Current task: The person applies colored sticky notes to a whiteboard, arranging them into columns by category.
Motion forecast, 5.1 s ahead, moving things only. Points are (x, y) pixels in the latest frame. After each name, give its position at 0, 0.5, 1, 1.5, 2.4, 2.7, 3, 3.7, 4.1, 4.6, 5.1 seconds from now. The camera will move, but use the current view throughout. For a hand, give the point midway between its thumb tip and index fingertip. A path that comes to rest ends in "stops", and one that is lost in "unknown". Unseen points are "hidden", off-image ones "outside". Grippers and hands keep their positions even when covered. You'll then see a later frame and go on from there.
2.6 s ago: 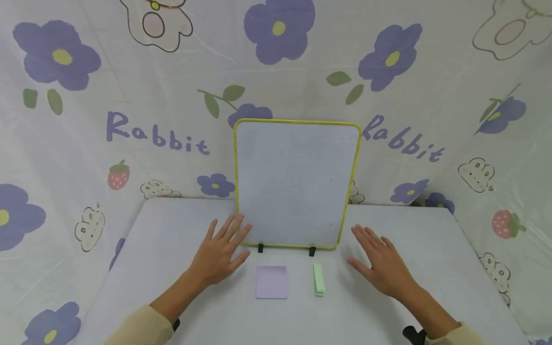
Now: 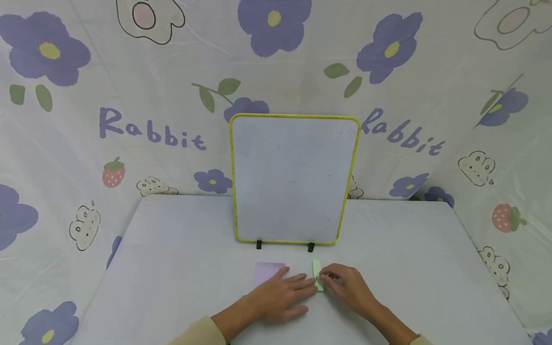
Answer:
narrow green sticky note: (317, 273) (318, 271) (318, 267) (318, 265) (319, 259) (320, 244) (321, 227) (328, 184) (329, 171) stops
right hand: (321, 266) (322, 263) (322, 260) (323, 256) (325, 248) (326, 241) (328, 227) (330, 196) (330, 184) stops

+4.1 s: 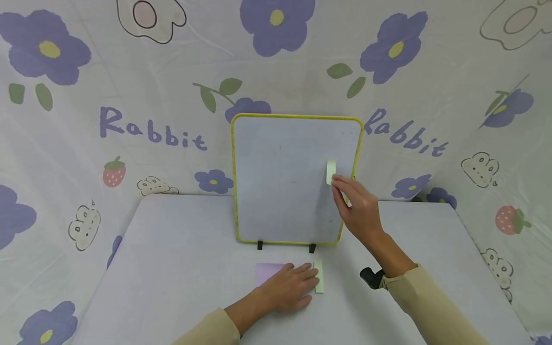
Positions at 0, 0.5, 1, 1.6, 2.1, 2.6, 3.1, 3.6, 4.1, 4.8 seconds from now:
left hand: (317, 278) (316, 278) (317, 278) (318, 275) (316, 206) (326, 175) (328, 172) (326, 173) (325, 173) (323, 180)
right hand: (332, 185) (332, 181) (331, 182) (332, 182) (333, 181) (333, 181) (332, 181) (335, 172) stops

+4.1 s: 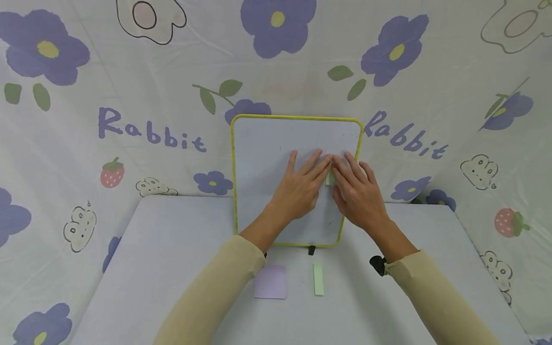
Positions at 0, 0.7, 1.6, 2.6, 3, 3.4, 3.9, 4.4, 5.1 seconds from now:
left hand: (325, 175) (323, 182) (319, 189) (309, 223) (312, 252) (312, 267) (312, 271) stops
right hand: (334, 175) (333, 175) (331, 184) (323, 233) (321, 256) (322, 271) (321, 279) stops

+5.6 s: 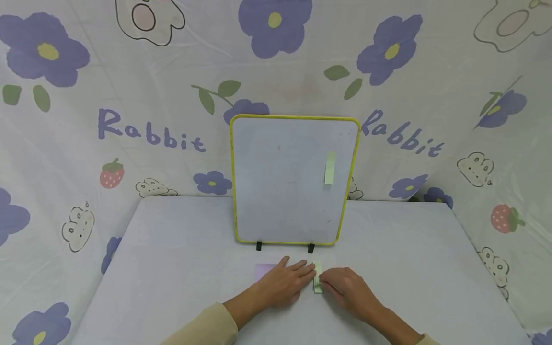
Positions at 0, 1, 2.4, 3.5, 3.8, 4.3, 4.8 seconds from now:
narrow green sticky note: (318, 277) (326, 234) (324, 203) (326, 204) (325, 205) stops
left hand: (311, 270) (312, 271) (312, 270) (321, 209) (320, 207) stops
right hand: (322, 272) (331, 236) (326, 212) (327, 211) (327, 212) (326, 214) (328, 206)

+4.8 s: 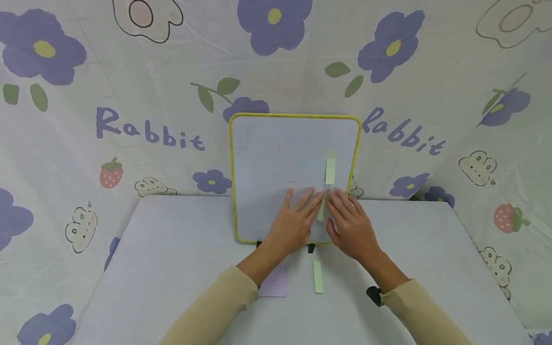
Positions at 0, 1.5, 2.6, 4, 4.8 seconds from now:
left hand: (317, 209) (316, 221) (263, 265) (260, 274) (259, 273)
right hand: (329, 206) (326, 219) (293, 272) (284, 278) (285, 274)

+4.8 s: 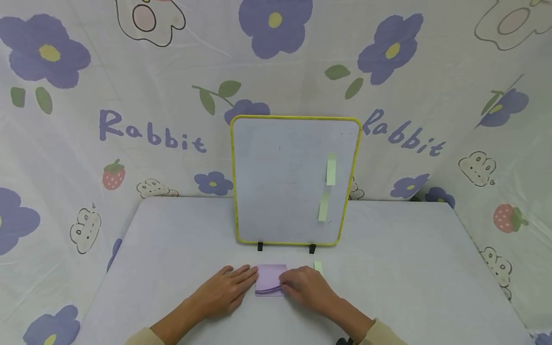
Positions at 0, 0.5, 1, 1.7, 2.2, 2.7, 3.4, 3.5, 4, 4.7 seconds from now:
square purple sticky note: (271, 278) (271, 276) (272, 274) (272, 275) (270, 273) (270, 268) (270, 265) (271, 264) (268, 258) (279, 186)
right hand: (286, 274) (287, 273) (287, 272) (287, 273) (286, 273) (287, 262) (285, 256) (285, 256) (285, 247) (295, 200)

